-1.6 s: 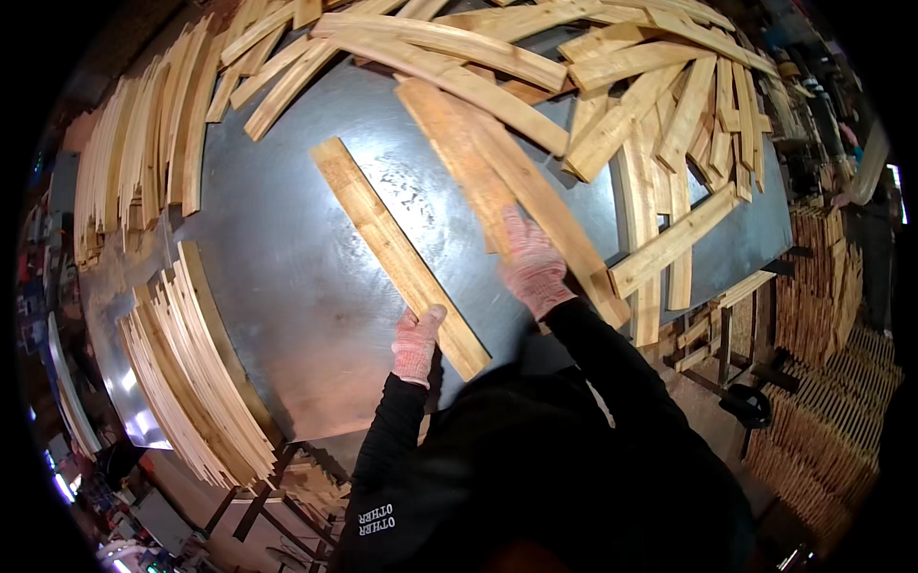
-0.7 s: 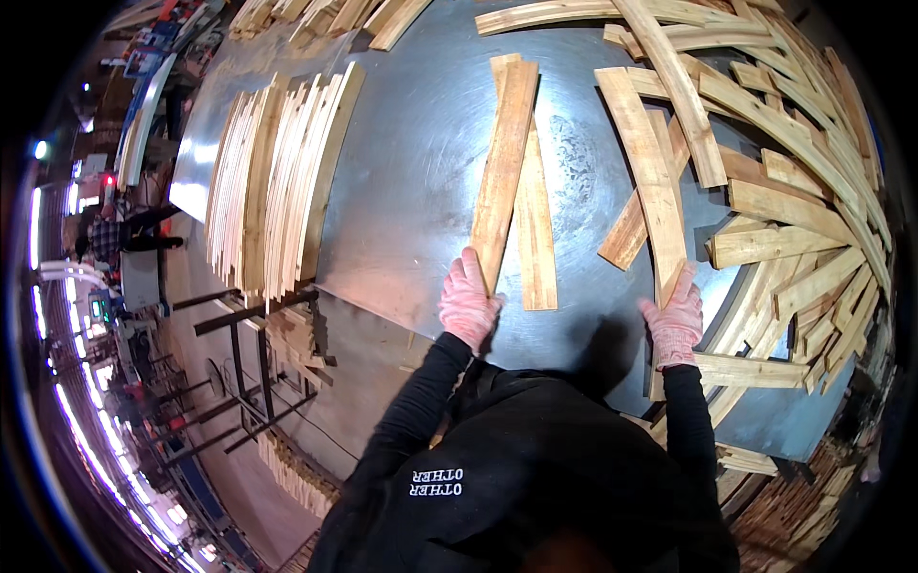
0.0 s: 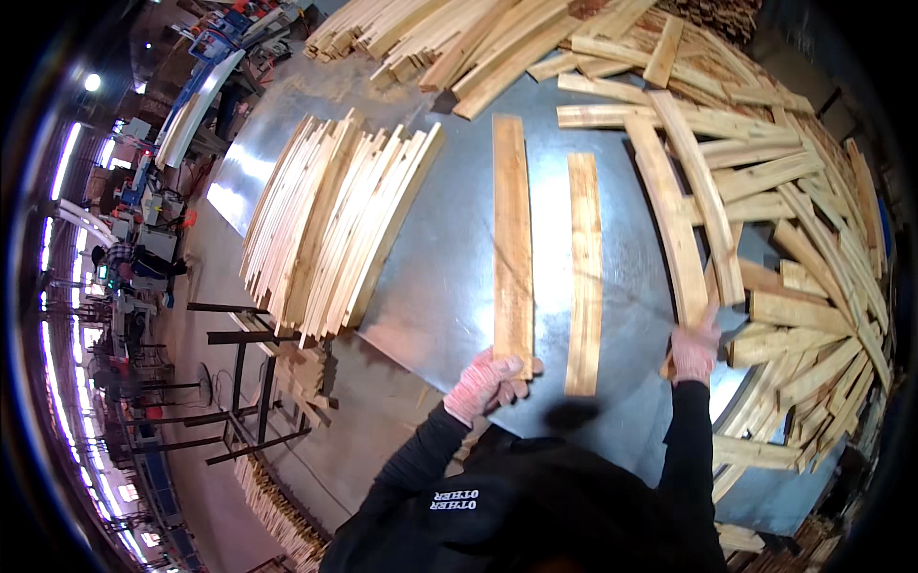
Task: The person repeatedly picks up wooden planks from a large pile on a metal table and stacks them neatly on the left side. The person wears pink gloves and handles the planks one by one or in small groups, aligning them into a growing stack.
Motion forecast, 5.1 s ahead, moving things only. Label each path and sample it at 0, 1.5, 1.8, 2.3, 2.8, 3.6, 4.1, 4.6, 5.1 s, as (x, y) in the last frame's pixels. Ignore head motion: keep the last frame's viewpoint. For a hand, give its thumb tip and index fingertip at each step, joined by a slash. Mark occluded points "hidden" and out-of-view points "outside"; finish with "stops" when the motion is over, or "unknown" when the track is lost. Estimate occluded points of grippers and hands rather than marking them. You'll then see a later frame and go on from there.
pale knotted wooden plank: (584, 272) hidden (549, 283) (532, 260) (506, 255) (506, 255) (506, 255) (506, 255) (507, 281)
reddish-brown wooden plank: (512, 244) (573, 273) (572, 280) (571, 264) (593, 261) (593, 261) (593, 261) (593, 261) (564, 269)
long tan wooden plank: (670, 215) (618, 301) (623, 327) (627, 305) (568, 266) (568, 262) (476, 72) (459, 49) hidden
long pale wooden plank: (703, 193) (633, 224) (659, 247) (672, 234) (622, 220) (569, 231) (490, 58) (489, 38) (489, 38)
wide grained wooden plank: hidden (680, 244) (680, 244) (680, 244) (680, 244) (680, 244) (659, 183) (653, 196) (773, 255)
left hand: (517, 357)/(526, 352) (581, 346)/(592, 341) (547, 348)/(572, 347) (563, 376)/(541, 319) (561, 347)/(562, 333) (563, 324)/(583, 320) (477, 105)/(467, 107) (543, 262)/(515, 207) (499, 298)/(505, 297)
right hand: (681, 325)/(718, 298) (599, 325)/(608, 308) (624, 338)/(606, 336) (640, 309)/(611, 313) (571, 307)/(615, 295) (622, 348)/(640, 326) (656, 312)/(671, 290) (648, 304)/(689, 278) (541, 356)/(581, 324)

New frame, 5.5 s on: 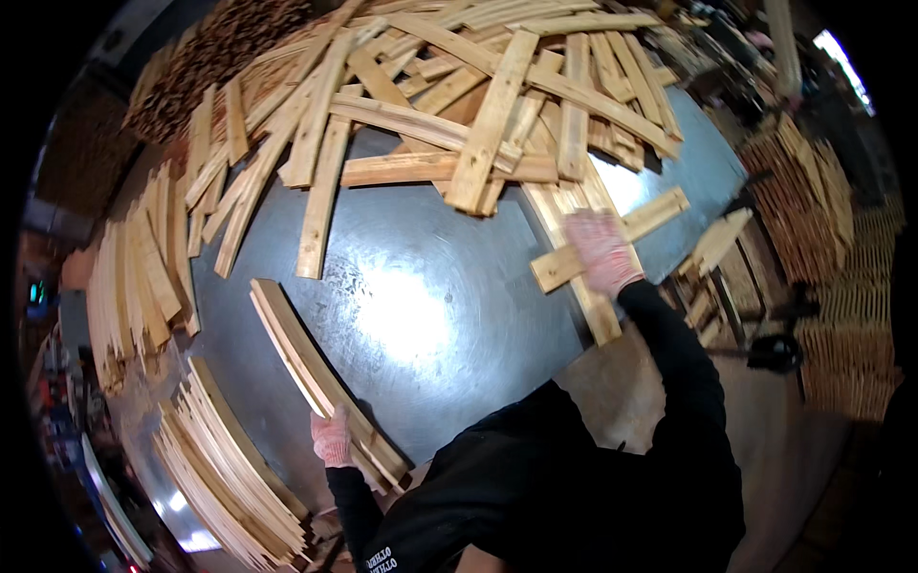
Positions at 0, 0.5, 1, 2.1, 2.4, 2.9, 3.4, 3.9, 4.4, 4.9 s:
pale knotted wooden plank: (308, 380) (331, 386) (334, 393) (306, 409) (322, 427) (322, 427) (326, 440) (288, 463) (338, 481) (273, 452)
reddish-brown wooden plank: (330, 380) (346, 379) (342, 377) (317, 398) (337, 417) (337, 417) (330, 410) (298, 442) (356, 451) (286, 424)
short pale wooden plank: (610, 239) (524, 123) (330, 307) hidden hidden hidden hidden hidden hidden hidden
broad yellowish wooden plank: hidden hidden hidden (443, 57) (364, 197) (343, 338) (325, 390) (287, 430) (350, 432) (286, 411)
light wooden plank: hidden hidden hidden hidden (408, 100) (399, 156) (385, 221) (357, 356) (432, 179) (313, 433)
orange-tinted wooden plank: hidden hidden hidden (425, 247) (425, 247) (425, 247) (425, 247) (435, 255) (528, 101) (395, 393)
left hand: (342, 406)/(327, 404) (394, 408)/(355, 417) (398, 426)/(382, 447) (378, 376)/(328, 370) (466, 181)/(438, 171) (338, 335)/(348, 341) (371, 429)/(325, 452) (340, 452)/(308, 469) (404, 488)/(362, 487) (316, 444)/(282, 447)
right hand: (587, 249)/(574, 218) (492, 176)/(460, 169) (380, 284)/(335, 261) (485, 94)/(499, 77) (507, 228)/(484, 177) (435, 203)/(430, 153) (449, 245)/(421, 198) (456, 365)/(440, 344) (560, 283)/(536, 247) (368, 458)/(365, 446)

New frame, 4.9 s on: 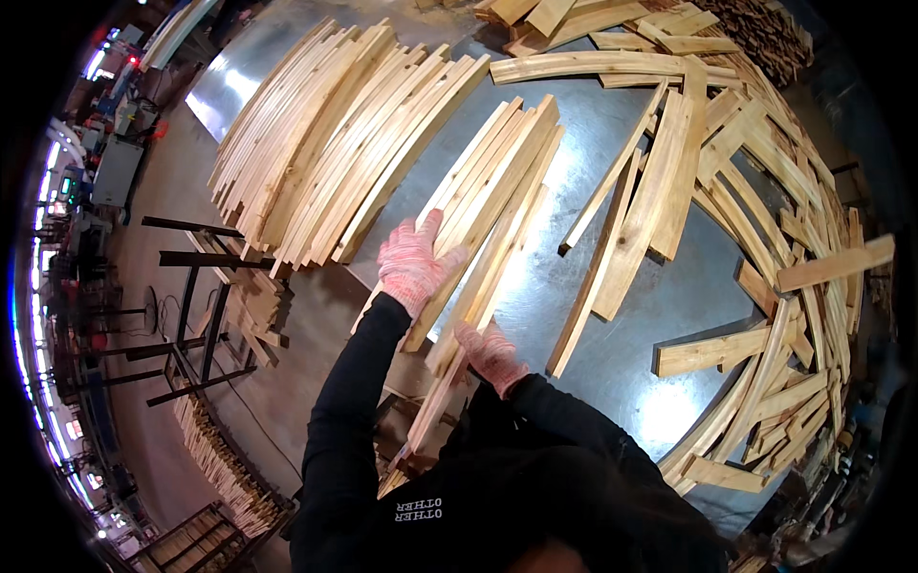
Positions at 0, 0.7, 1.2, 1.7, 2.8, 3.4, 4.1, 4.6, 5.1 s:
pale knotted wooden plank: (438, 208) (435, 209) (463, 223) (400, 162) hidden hidden hidden hidden hidden
reddish-brown wooden plank: (463, 208) (458, 211) (485, 235) (421, 175) hidden hidden hidden hidden hidden
broad yellowish wooden plank: (488, 208) (480, 205) (505, 241) (438, 180) hidden hidden hidden hidden hidden
light wooden plank: (488, 258) (495, 201) (516, 244) (447, 175) hidden hidden hidden hidden hidden
orange-tinted wooden plank: (491, 294) (517, 213) (535, 262) (464, 194) (488, 192) hidden hidden hidden hidden
reddish wooden plank: (595, 279) (595, 279) (595, 279) (595, 279) (593, 223) (614, 251) stops
pair of pale wooden planks: hidden (644, 180) (644, 180) (644, 180) (663, 215) (612, 204) (611, 285) (638, 269) (562, 282)
wooden plank with dark knot: hidden hidden hidden hidden (678, 196) (682, 243) (587, 277) (594, 249) (526, 248)
golden wooden plank: hidden hidden hidden (677, 140) (677, 140) (677, 140) (677, 140) (710, 200) (595, 247)
left hand: (461, 257)/(431, 209) (466, 287)/(430, 224) (444, 252)/(474, 250) (417, 279)/(396, 225) (573, 269)/(565, 276) (531, 295)/(519, 272) (586, 327)/(560, 309) (580, 326)/(564, 305) (513, 320)/(496, 298)
right hand: (461, 322)/(467, 309) (545, 236)/(588, 214) (511, 280)/(529, 252) (473, 190)/(494, 151) (599, 285)/(614, 246) (693, 324)/(710, 312) (655, 258)/(668, 244) (718, 225)/(670, 214) (560, 324)/(595, 286)

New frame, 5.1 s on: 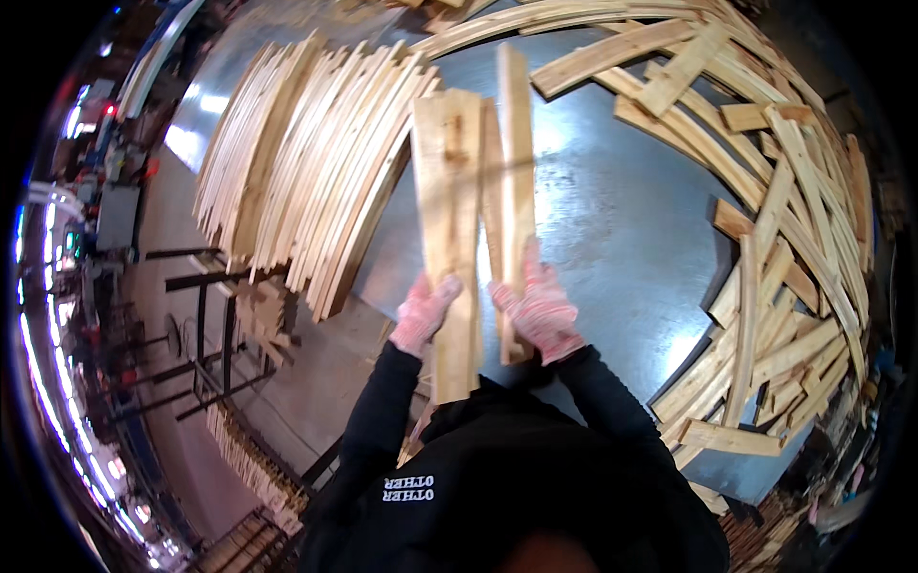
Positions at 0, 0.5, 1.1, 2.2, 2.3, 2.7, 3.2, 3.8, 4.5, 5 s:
reddish wooden plank: (492, 201) (506, 238) (566, 229) (524, 249) (523, 241) (452, 237) hidden hidden hidden hidden
pair of pale wooden planks: (452, 244) (411, 216) (534, 238) (501, 241) (500, 241) (417, 228) hidden hidden hidden hidden
wooden plank with dark knot: (455, 215) (450, 235) (535, 230) (513, 241) (516, 239) (453, 226) hidden hidden hidden hidden
golden wooden plank: (516, 201) (474, 219) (548, 230) (520, 240) (523, 238) (461, 226) hidden hidden hidden hidden
yellowish knotted wooden plank: hidden hidden (402, 207) (402, 207) (403, 208) (387, 188) hidden hidden hidden hidden
row of aligned wooden planks: (337, 165) (337, 165) (337, 165) (337, 165) (337, 165) (337, 165) (337, 165) (337, 165) (337, 165) (386, 194)
small bunch of long planks: hidden hidden hidden (255, 179) (255, 179) (255, 179) (255, 179) (255, 179) (263, 158) (243, 196)
left hand: (459, 287)/(445, 269) (450, 296)/(448, 261) (512, 285)/(486, 252) (473, 269)/(452, 266) (439, 258)/(400, 234) (371, 249)/(359, 231) (417, 260)/(398, 235) (364, 287)/(355, 259) (268, 202)/(248, 171) (320, 291)/(339, 290)
right hand: (505, 285)/(539, 241) (510, 308)/(543, 258) (506, 297)/(546, 256) (507, 260)/(544, 221) (508, 263)/(545, 222) (443, 251)/(491, 211) (421, 243)/(446, 216) (450, 248)/(462, 238) (438, 76)/(452, 49) (434, 45)/(460, 15)

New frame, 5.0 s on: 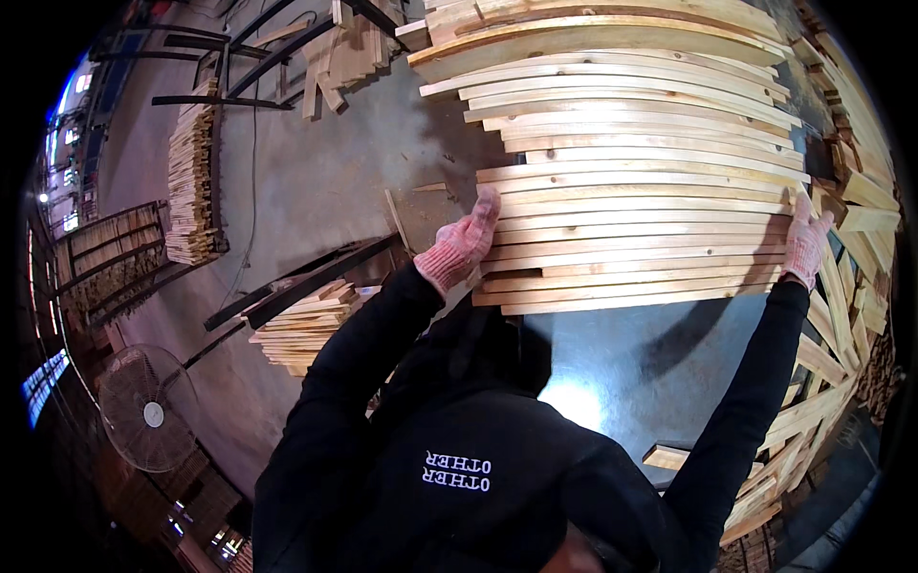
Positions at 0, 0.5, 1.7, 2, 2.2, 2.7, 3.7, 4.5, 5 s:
row of aligned wooden planks: (638, 201) (640, 192) (668, 176) (667, 139) (673, 109) outside hidden hidden hidden
small bunch of long planks: (595, 43) (595, 43) (623, 24) outside outside outside outside stops
bunch of knotted wooden planks: hidden hidden hidden hidden hidden hidden (777, 306) (740, 338) (718, 343)
smooth tan wooden plank: hidden hidden hidden hidden hidden hidden hidden (764, 377) (758, 358)
left hand: (496, 207)/(495, 200) (485, 197)/(474, 194) (576, 44)/outside (581, 19)/outside (584, 4)/outside outside (726, 251)/(769, 218) (675, 374)/(697, 336) (675, 371)/(674, 355)
right hand: (798, 196)/(824, 211) (793, 190)/(813, 202) (603, 258)/(645, 261) (597, 229)/(637, 238) (607, 205)/(647, 213) (597, 14)/(652, 54) (756, 248)/(767, 249) (688, 415)/(707, 416) (671, 354)/(700, 372)

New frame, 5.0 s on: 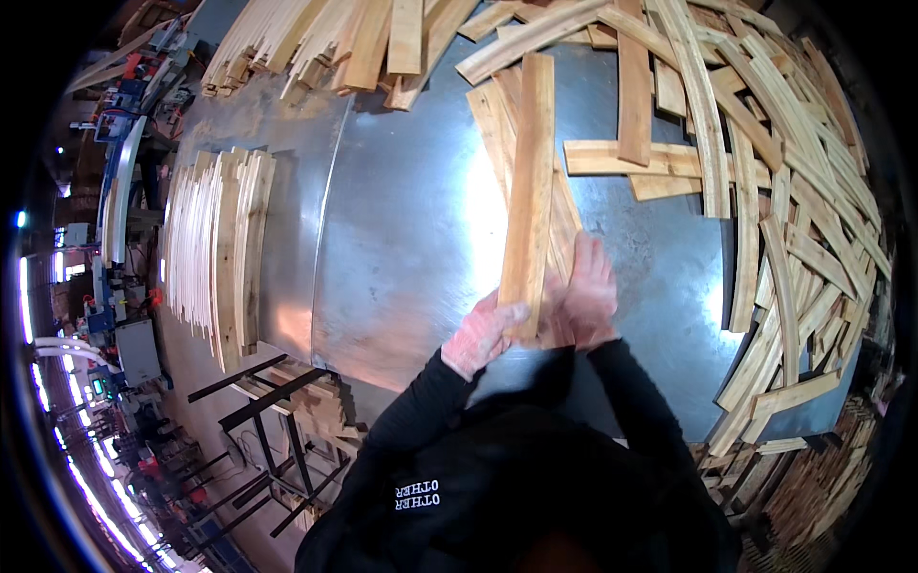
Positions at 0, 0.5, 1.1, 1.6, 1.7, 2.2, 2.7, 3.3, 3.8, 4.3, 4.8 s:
bunch of knotted wooden planks: (552, 215) (538, 178) (549, 209) (539, 219) (547, 218) (562, 219) (523, 231) (467, 242) (481, 244) (484, 223) (449, 228)
smooth tan wooden plank: (531, 193) (372, 37) (345, 42) stops
long streaked wooden plank: (700, 107) (700, 107) (700, 107) (700, 107) (640, 62) (567, 201) (527, 210) (473, 228) (493, 234) (495, 213) (461, 219)
pair of orange-brown planks: (634, 79) (634, 79) (634, 79) (634, 79) (634, 79) (651, 78) (596, 45) (608, 203) (533, 236) (523, 223) outside
left hand: (525, 308)/(534, 289) (376, 118)/(381, 119) (536, 281)/(553, 277) (552, 305)/(550, 308) (559, 307)/(556, 308) (596, 301)/(586, 290) (548, 319)/(537, 303) (485, 331)/(462, 314) (518, 330)/(455, 297) (512, 341)/(467, 293) (452, 344)/(420, 315)
right hand: (556, 274)/(584, 236) (548, 297)/(584, 246) (583, 273)/(563, 264) (637, 181)/(653, 147) (677, 141)/(704, 106) (644, 152)/(682, 131) (581, 124)/(623, 87) (580, 325)/(571, 297) (543, 330)/(529, 318) (531, 345)/(530, 321) (463, 81)/(503, 57)

